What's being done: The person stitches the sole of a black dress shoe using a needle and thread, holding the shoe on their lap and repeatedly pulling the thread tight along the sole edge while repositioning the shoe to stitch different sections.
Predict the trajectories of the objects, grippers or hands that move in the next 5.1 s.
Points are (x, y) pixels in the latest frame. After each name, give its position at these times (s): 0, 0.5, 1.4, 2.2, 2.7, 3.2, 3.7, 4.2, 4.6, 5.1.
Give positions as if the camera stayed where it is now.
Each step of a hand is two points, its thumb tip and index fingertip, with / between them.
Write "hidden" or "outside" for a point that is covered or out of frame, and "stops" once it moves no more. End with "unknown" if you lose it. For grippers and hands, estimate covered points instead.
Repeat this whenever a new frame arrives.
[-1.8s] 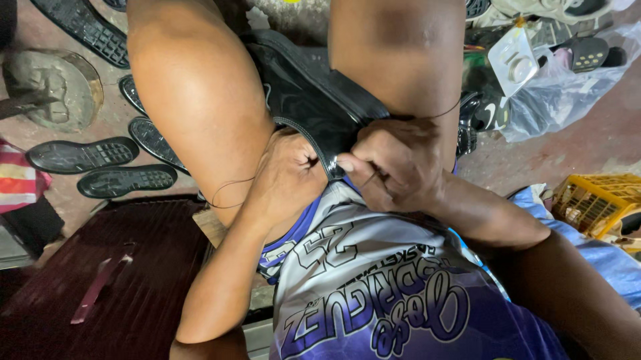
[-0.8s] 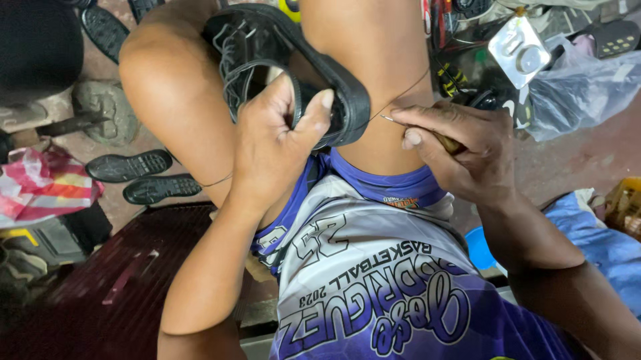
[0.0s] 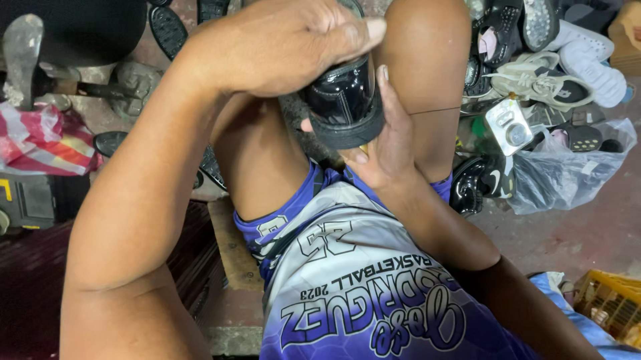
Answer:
black dress shoe: (340, 80) (322, 73) (342, 70) (371, 83) (362, 67) (352, 67) (349, 63) (371, 56) (347, 34) (345, 32)
wooden-handled stitching awl: (363, 150) (352, 147) (401, 150) (453, 163) (439, 151) (406, 125) (403, 120) (414, 126) stops
right hand: (394, 68)/(330, 77) (378, 76)/(316, 78) (418, 110)/(381, 95) (429, 150)/(422, 134) (421, 136)/(413, 118) (423, 149)/(413, 119) (420, 131)/(411, 115) (434, 135)/(425, 123) (435, 134)/(421, 122) (434, 131)/(422, 117)

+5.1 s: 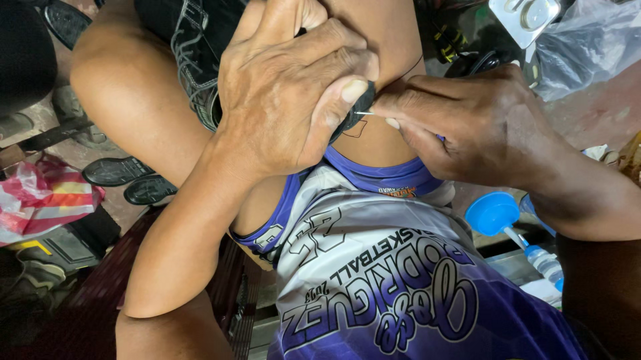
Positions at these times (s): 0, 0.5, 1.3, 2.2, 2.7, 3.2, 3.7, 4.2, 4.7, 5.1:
black dress shoe: (225, 40) (223, 41) (211, 39) (272, 65) (234, 92) (270, 85) (277, 91) (281, 84) (249, 95) (249, 95)
wooden-handled stitching awl: (371, 114) (374, 107) hidden (443, 84) (392, 116) (346, 127) (351, 124) (376, 112) (460, 107) (426, 138)
black thread: (411, 68) (411, 68) hidden hidden (340, 129) (351, 131) (349, 131) (389, 89) (389, 97) (377, 92)
left hand: (350, 87)/(357, 76) (354, 84)/(361, 61) (341, 99)/(339, 61) (306, 140)/(300, 106) (250, 137)/(262, 140) (290, 133)/(293, 136) (287, 137)/(268, 146) (295, 132)/(274, 147) (278, 149)/(264, 148) (345, 146)/(344, 139)
right hand: (399, 113)/(377, 104) (393, 108)/(384, 96) (367, 101)/(376, 96) (404, 86)/(426, 87) (381, 112)/(381, 110) (354, 131)/(359, 124) (369, 130)/(374, 123) (368, 127)/(414, 96) (429, 108)/(478, 98) (380, 164)/(420, 129)

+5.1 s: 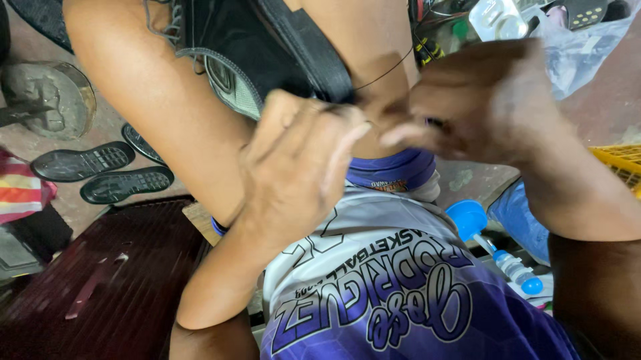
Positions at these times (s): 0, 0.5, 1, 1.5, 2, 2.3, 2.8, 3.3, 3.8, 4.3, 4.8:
black dress shoe: (262, 50) (262, 50) (262, 50) (262, 50) (262, 50) (262, 50) (262, 50) (245, 38) (241, 37) (250, 40) (258, 42)
wooden-handled stitching awl: (431, 123) (415, 103) (421, 118) (427, 134) (416, 126) (408, 121) (396, 112) (365, 117) (366, 109) (370, 112) (388, 113)
black thread: (381, 78) (329, 105) (349, 108) (371, 144) (364, 113) (362, 116) (366, 104) (361, 122) (205, 144) (170, 149) (177, 158)
left hand: (356, 123)/(358, 111) (274, 121)/(264, 62) (299, 106)/(294, 49) (368, 157)/(358, 60) (369, 163)/(330, 65) (372, 147)/(321, 22) (243, 104)/(246, 86) (231, 123)/(196, 167) (123, 143)/(107, 168) (287, 114)/(287, 115) (281, 109)/(264, 118)
right hand: (383, 149)/(424, 115) (384, 108)/(398, 101) (496, 32)/(522, 21) (393, 152)/(398, 143) (557, 3)/outside (529, 35)/(515, 22) (370, 133)/(372, 68) (318, 129)/(334, 87) (319, 125)/(334, 81) (328, 132)/(335, 74) (351, 138)/(365, 77)

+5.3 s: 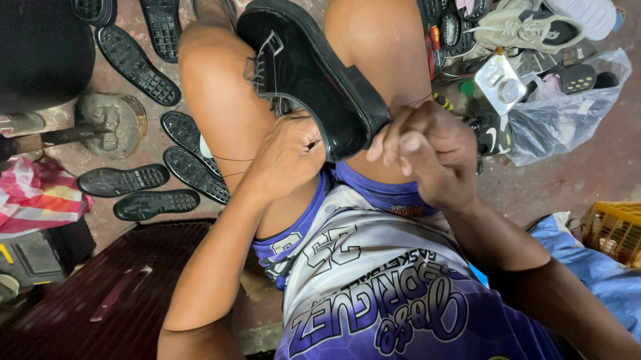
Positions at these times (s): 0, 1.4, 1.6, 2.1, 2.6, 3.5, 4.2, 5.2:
black dress shoe: (311, 82) (333, 71) (334, 68) (348, 49) (385, 33) (327, 63) (316, 67) (322, 25)
wooden-handled stitching awl: hidden (419, 126) (407, 129) (422, 127) (469, 131) (403, 119) (396, 117) (399, 123)
black thread: (230, 163) (419, 82) (425, 82) (433, 76) (431, 89) (430, 89) (434, 83) hidden
left hand: (327, 140)/(327, 138) (332, 138)/(334, 134) (353, 105)/(307, 104) (403, 61)/(400, 56) (415, 62)/(411, 78) (403, 71)/(404, 85) (398, 81)/(400, 86) (414, 98)/(405, 74)
right hand: (404, 138)/(402, 151) (367, 134)/(390, 87) (359, 138)/(384, 92) (370, 137)/(391, 93) (479, 100)/(460, 95) (433, 137)/(409, 114) (418, 122)/(407, 112) (411, 114)/(420, 114)

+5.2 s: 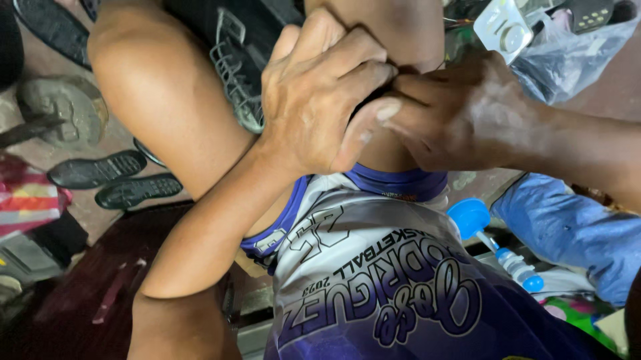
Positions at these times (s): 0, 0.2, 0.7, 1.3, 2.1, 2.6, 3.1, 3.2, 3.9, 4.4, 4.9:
black dress shoe: (255, 55) (244, 68) (286, 94) (271, 90) (269, 85) (271, 92) (268, 106) (258, 123) stops
wooden-handled stitching awl: (380, 122) (381, 123) (431, 112) (423, 115) (367, 132) (376, 129) (493, 109) (480, 126) (418, 137) (418, 142) (418, 148)
black thread: hidden hidden (231, 193) (253, 142) (415, 62) (412, 65) (396, 108) (397, 115) (365, 145) (387, 104) (380, 150)
left hand: (395, 107)/(384, 72) (358, 113)/(346, 94) (150, 220)/(147, 213) (248, 162)/(265, 168) (310, 137)/(295, 147) (311, 138)/(297, 146) (277, 150)/(277, 142) (290, 167)/(282, 161) (337, 177)/(342, 118) (387, 189)/(348, 97) (388, 182)/(344, 87)
right hand: (394, 111)/(404, 112) (391, 119)/(404, 111) (401, 117)/(414, 108) (393, 121)/(398, 110) (387, 138)/(383, 131) (381, 135)/(405, 128) (444, 117)/(484, 99) (431, 135)/(485, 119) (387, 157)/(392, 137) (427, 68)/(428, 62) (530, 67)/(509, 35)

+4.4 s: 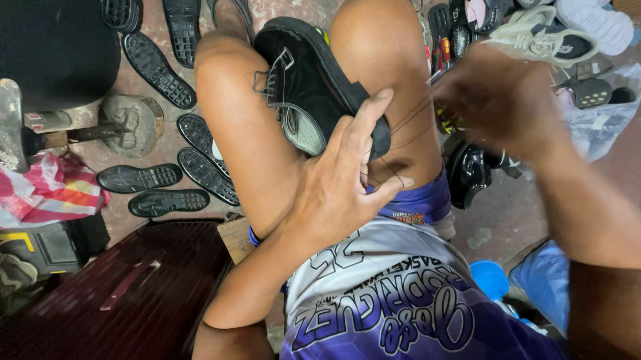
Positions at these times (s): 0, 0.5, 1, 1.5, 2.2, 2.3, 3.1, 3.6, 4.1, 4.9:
black dress shoe: (312, 90) (312, 90) (315, 95) (314, 90) (317, 94) (320, 95) (319, 97) (294, 70) (306, 100) (326, 77)
wooden-handled stitching awl: (431, 157) (430, 158) (430, 160) (404, 154) (408, 153) (416, 158) hidden hidden (415, 129) (464, 114)
black thread: (406, 122) (397, 167) (398, 139) (286, 158) (240, 167) (240, 166) (245, 166) (250, 170) (235, 180) (415, 132)
left hand: (402, 185)/(377, 93) (403, 176)/(375, 84) (319, 153)/(325, 149) (246, 161)/(240, 183) (332, 153)/(338, 142) (329, 156)/(336, 150) (330, 156)/(334, 153) (330, 148)/(325, 151) (293, 147)/(291, 132) (375, 112)/(391, 105)
right hand: (440, 94)/(441, 89) (529, 108)/(509, 84) (396, 173)/(403, 125) (360, 165)/(378, 129) (370, 172)/(381, 114) (392, 181)/(403, 107) (415, 159)/(413, 170) (323, 115)/(349, 121) (386, 116)/(392, 117) (465, 120)/(449, 120)

